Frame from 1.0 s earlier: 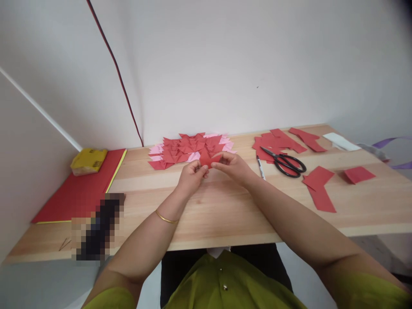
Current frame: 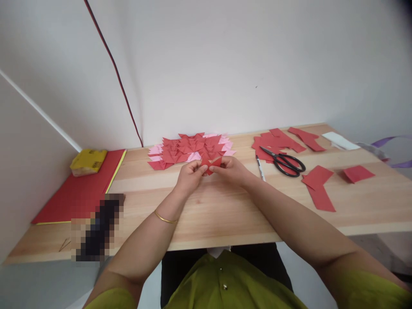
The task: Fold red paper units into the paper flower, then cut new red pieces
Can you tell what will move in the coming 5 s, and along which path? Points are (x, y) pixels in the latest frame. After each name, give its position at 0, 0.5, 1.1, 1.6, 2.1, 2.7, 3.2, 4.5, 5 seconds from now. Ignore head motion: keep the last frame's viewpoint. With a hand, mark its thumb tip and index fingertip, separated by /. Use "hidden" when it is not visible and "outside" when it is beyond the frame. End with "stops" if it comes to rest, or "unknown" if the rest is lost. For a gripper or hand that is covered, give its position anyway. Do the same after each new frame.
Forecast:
small folded red paper unit: (209, 166) (209, 174) (213, 172) (213, 172) (213, 173) (211, 173) (213, 174) (217, 180) (216, 180)
left hand: (209, 165)/(208, 169) (199, 163)/(201, 163) (213, 183)/(213, 186) (214, 184)/(213, 187) (214, 187)/(212, 187) (214, 191)/(212, 187) (212, 187)/(213, 187) (207, 185)/(206, 188) (209, 185)/(205, 189)
right hand: (210, 168)/(209, 170) (211, 174)/(215, 178) (219, 168)/(219, 162) (221, 171)/(222, 173) (223, 170)/(226, 171) (220, 172)/(223, 173) (222, 170)/(225, 172) (218, 170)/(219, 172) (216, 170)/(217, 172)

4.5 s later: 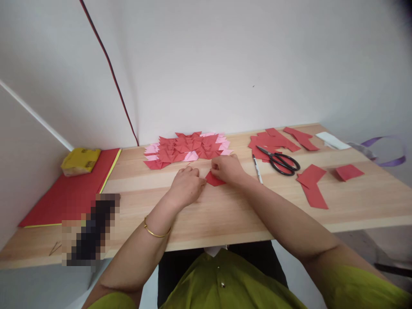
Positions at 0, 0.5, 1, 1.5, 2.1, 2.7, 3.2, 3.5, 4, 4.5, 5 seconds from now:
small folded red paper unit: (214, 179) (213, 180) (213, 178) (213, 179) (211, 176) (208, 175) (204, 163) (204, 162) (202, 158) stops
left hand: (205, 184)/(203, 187) (206, 185)/(202, 188) (206, 185)/(202, 188) (206, 187)/(202, 189) (209, 188)/(204, 189) (205, 180)/(203, 178) (205, 167)/(203, 164) (205, 166)/(204, 164) (205, 165)/(204, 162) (205, 164)/(205, 162) (205, 166)/(205, 166)
right hand: (215, 170)/(216, 172) (213, 169)/(214, 171) (213, 171)/(214, 172) (212, 169)/(214, 172) (217, 172)/(218, 174) (213, 182)/(218, 177) (211, 161)/(212, 156) unknown

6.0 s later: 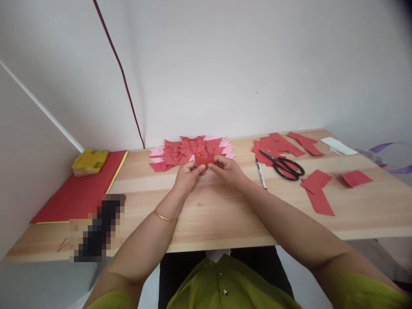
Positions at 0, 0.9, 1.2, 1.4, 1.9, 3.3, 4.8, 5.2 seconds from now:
right hand: (208, 165)/(212, 169) (209, 166)/(208, 164) (210, 166)/(209, 166) (209, 167)/(208, 168) (208, 166)/(207, 166) (206, 162)/(206, 164) (204, 163)/(207, 167) (209, 164)/(209, 153)

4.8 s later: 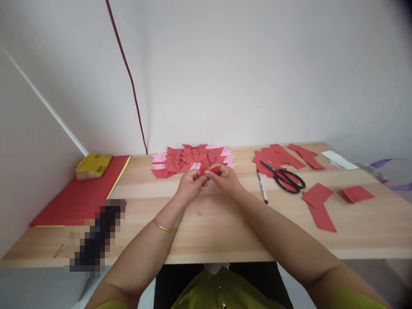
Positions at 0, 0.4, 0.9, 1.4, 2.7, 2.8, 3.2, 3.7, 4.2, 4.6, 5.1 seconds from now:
small folded red paper unit: (207, 168) (204, 168) (205, 171) (207, 171) (206, 177) (206, 176) (208, 172) (209, 170) stops
left hand: (209, 176)/(207, 179) (206, 175)/(205, 172) (204, 177)/(203, 177) (208, 177)/(203, 180) (210, 188)/(209, 181) (210, 189)/(210, 181) (213, 182)/(206, 181) (211, 179)/(207, 173) (208, 177)/(203, 182) stops
right hand: (206, 172)/(209, 176) (211, 174)/(212, 163) (212, 178)/(205, 171) (211, 180)/(210, 182) (213, 181)/(212, 181) (212, 181)/(212, 180) (212, 177)/(213, 176) (212, 175)/(215, 174) (212, 173)/(216, 170) (210, 177)/(211, 171) (209, 172)/(212, 171)

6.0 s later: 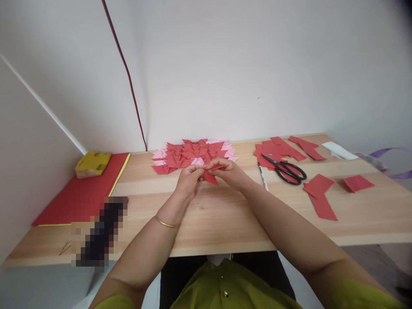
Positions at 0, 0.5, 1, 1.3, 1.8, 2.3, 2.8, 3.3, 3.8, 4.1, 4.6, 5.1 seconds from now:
small folded red paper unit: (210, 173) (214, 174) (214, 169) (214, 168) (213, 166) (208, 163) (209, 163) (208, 162) stops
right hand: (210, 172)/(208, 168) (213, 171)/(211, 167) (210, 169)/(210, 174) (210, 170)/(210, 173) (211, 167)/(218, 172) (212, 166)/(210, 164) (209, 170)/(209, 170) (209, 168)/(210, 169) unknown

